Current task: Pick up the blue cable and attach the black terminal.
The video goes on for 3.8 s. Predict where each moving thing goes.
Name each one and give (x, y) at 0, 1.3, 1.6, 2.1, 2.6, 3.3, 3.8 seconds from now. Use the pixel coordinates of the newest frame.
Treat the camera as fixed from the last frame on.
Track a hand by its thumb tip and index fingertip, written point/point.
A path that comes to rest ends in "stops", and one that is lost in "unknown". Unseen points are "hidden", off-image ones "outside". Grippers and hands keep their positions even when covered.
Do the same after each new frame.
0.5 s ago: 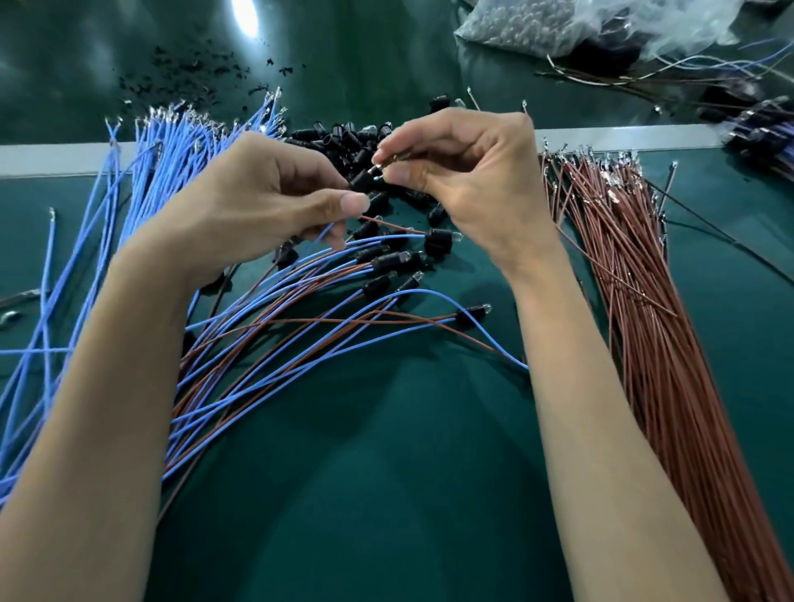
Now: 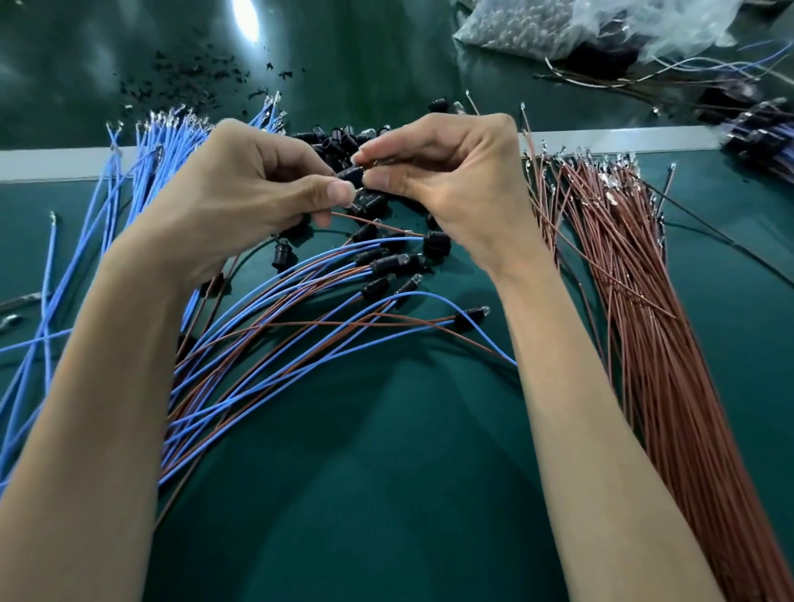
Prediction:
black terminal housing: (351, 177) (390, 249) (382, 229) (378, 184) (371, 176) (379, 169) (419, 247)
blue cable: (65, 333) (107, 327) (96, 331) (90, 322) (104, 303) (101, 283) (125, 303)
left hand: (363, 182)/(353, 200) (370, 255)/(357, 290) (367, 241)/(362, 272) (379, 182)/(375, 212) (362, 176)/(364, 200) (366, 174)/(363, 192) (388, 254)/(369, 218)
right hand: (364, 185)/(365, 149) (379, 262)/(387, 250) (376, 242)/(378, 228) (391, 189)/(385, 148) (380, 175)/(374, 139) (387, 167)/(376, 149) (431, 254)/(416, 242)

